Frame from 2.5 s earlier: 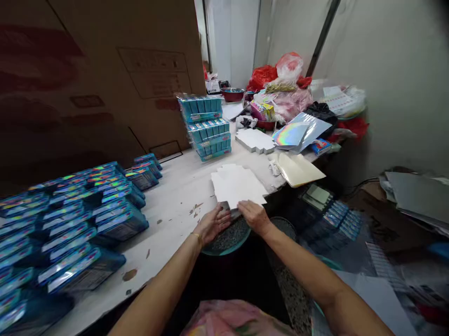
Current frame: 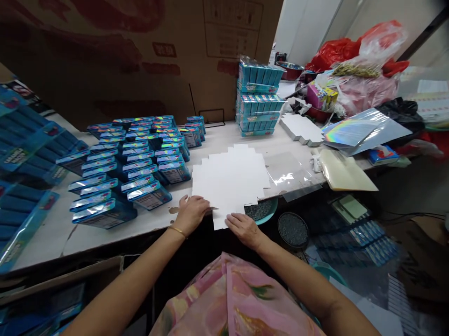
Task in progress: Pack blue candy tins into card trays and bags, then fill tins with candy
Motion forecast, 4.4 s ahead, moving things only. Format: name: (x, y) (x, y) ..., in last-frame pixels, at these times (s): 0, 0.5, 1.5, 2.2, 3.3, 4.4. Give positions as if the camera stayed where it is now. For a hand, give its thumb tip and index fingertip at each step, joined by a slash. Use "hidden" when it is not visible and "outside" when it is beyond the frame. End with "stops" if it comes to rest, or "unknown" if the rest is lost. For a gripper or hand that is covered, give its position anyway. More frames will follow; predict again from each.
white and teal card tray: (221, 187) (223, 186) (222, 181) (219, 177) (221, 175) (216, 220)
left hand: (209, 208)/(213, 210) (215, 206)/(214, 214) (226, 201)/(224, 204) (228, 201)/(224, 204) (222, 204)/(224, 204) (198, 188)/(200, 180)
right hand: (230, 227)/(223, 222) (245, 210)/(241, 208) (236, 193)/(235, 180) (235, 205)/(227, 203) (236, 201)/(235, 182) (233, 192)/(225, 177)

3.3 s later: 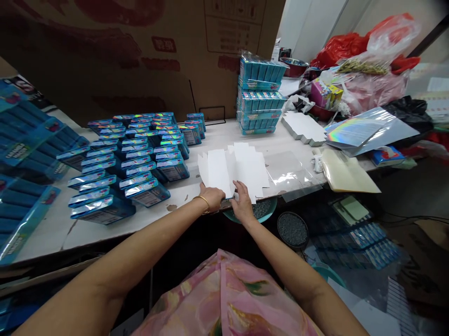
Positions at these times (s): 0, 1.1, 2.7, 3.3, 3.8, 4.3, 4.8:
white and teal card tray: (219, 174) (213, 219) (211, 228) (213, 226) (215, 229) (209, 187) (210, 187)
left hand: (220, 203)/(222, 203) (196, 187)/(198, 179) (205, 196)/(198, 185) (203, 182)/(202, 195) (205, 199)/(205, 195) (210, 214)/(209, 200) (209, 196)/(205, 196)
right hand: (234, 200)/(233, 181) (231, 191)/(224, 176) (215, 194)/(215, 194) (215, 185)/(218, 191) (211, 198)/(206, 195) (238, 184)/(238, 181) (223, 202)/(223, 195)

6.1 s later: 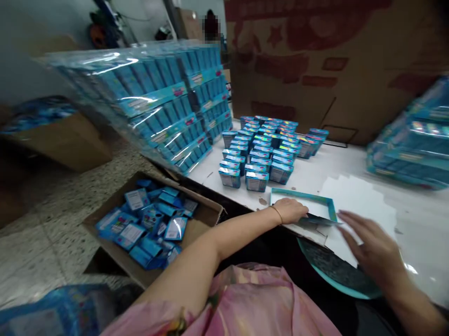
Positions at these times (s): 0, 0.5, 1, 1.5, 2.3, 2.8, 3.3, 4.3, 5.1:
white and teal card tray: (303, 207) (296, 205) (298, 209) (304, 213) (301, 216) stops
bunch of three blue candy tins: (282, 166) (282, 166) (282, 166) (282, 166) (282, 166) (277, 164) (277, 164) (279, 164) (304, 181)
left hand: (310, 214)/(306, 213) (290, 219)/(286, 215) (290, 219)/(283, 217) (295, 200)/(294, 199) (258, 188)/(249, 169) (259, 181)/(249, 159) (273, 205)/(273, 185) (290, 180)/(270, 159) (304, 201)/(292, 166)
right hand: (338, 228)/(333, 209) (308, 219)/(307, 217) (305, 226)/(310, 223) (283, 223)/(281, 221) (276, 180)/(285, 152) (274, 174)/(277, 154) (273, 175)/(275, 152) (282, 177)/(272, 153) (324, 175)/(321, 164)

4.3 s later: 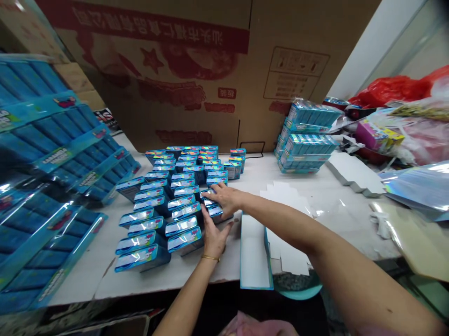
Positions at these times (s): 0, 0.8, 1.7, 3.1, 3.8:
bunch of three blue candy tins: (215, 205) (246, 226) (261, 223) stops
left hand: (233, 221)/(203, 205) (254, 247)/(227, 216) (256, 242)/(246, 218) (247, 254)/(242, 233) (246, 252)/(244, 231)
right hand: (223, 220)/(202, 195) (260, 217)/(254, 198) (268, 212)/(263, 200) (233, 169)/(234, 144) (240, 176)/(237, 155)

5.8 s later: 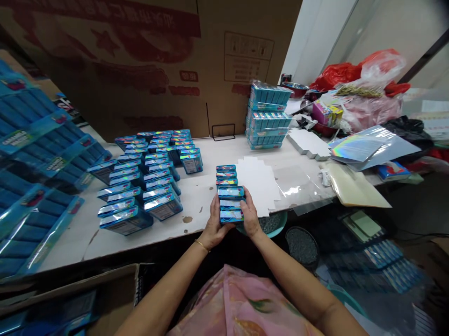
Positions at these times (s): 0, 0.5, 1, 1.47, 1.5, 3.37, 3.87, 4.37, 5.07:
clear plastic bag: (295, 183) (295, 183) (295, 183) (294, 183) (294, 183) (223, 111) (220, 152) (217, 164) (223, 169)
white and teal card tray: (229, 203) (229, 203) (229, 203) (229, 201) (229, 200) (227, 195) stops
left hand: (233, 224)/(217, 197) (224, 222)/(212, 197) (212, 192)/(209, 185) unknown
right hand: (241, 202)/(243, 188) (227, 207)/(224, 189) (237, 198)/(234, 183) (296, 193)/(298, 194) (296, 192)/(298, 194) (261, 128)/(263, 118) (238, 161)/(236, 164) (236, 176)/(234, 177) (238, 177)/(238, 181)

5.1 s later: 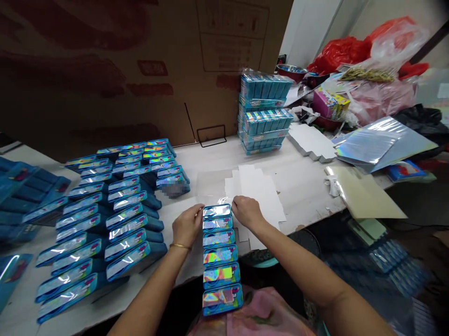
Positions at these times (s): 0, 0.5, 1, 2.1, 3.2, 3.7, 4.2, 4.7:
clear plastic bag: (216, 189) (214, 190) (218, 197) (214, 195) (225, 229) (218, 245) (215, 235) (213, 227)
white and teal card tray: (220, 263) (220, 263) (220, 263) (220, 263) (220, 263) (220, 271) (216, 261) (213, 251)
bunch of three blue candy tins: (218, 225) (218, 225) (218, 225) (218, 225) (218, 225) (215, 231) (212, 222) (210, 215)
bunch of three blue candy tins: (222, 277) (222, 277) (222, 277) (222, 277) (222, 277) (221, 284) (216, 272) (214, 261)
left hand: (203, 211)/(205, 207) (206, 206)/(206, 207) (200, 223)/(202, 222) (202, 230)/(202, 233) (202, 276)/(199, 283) (201, 296)/(203, 296) (202, 282)/(202, 282) (201, 281)/(201, 283)
right hand: (235, 203)/(235, 208) (235, 205)/(232, 210) (235, 226)/(231, 222) (235, 213)/(236, 213) (249, 270)/(252, 278) (248, 276)/(250, 285) (220, 292)/(212, 289) (221, 285)/(213, 282)

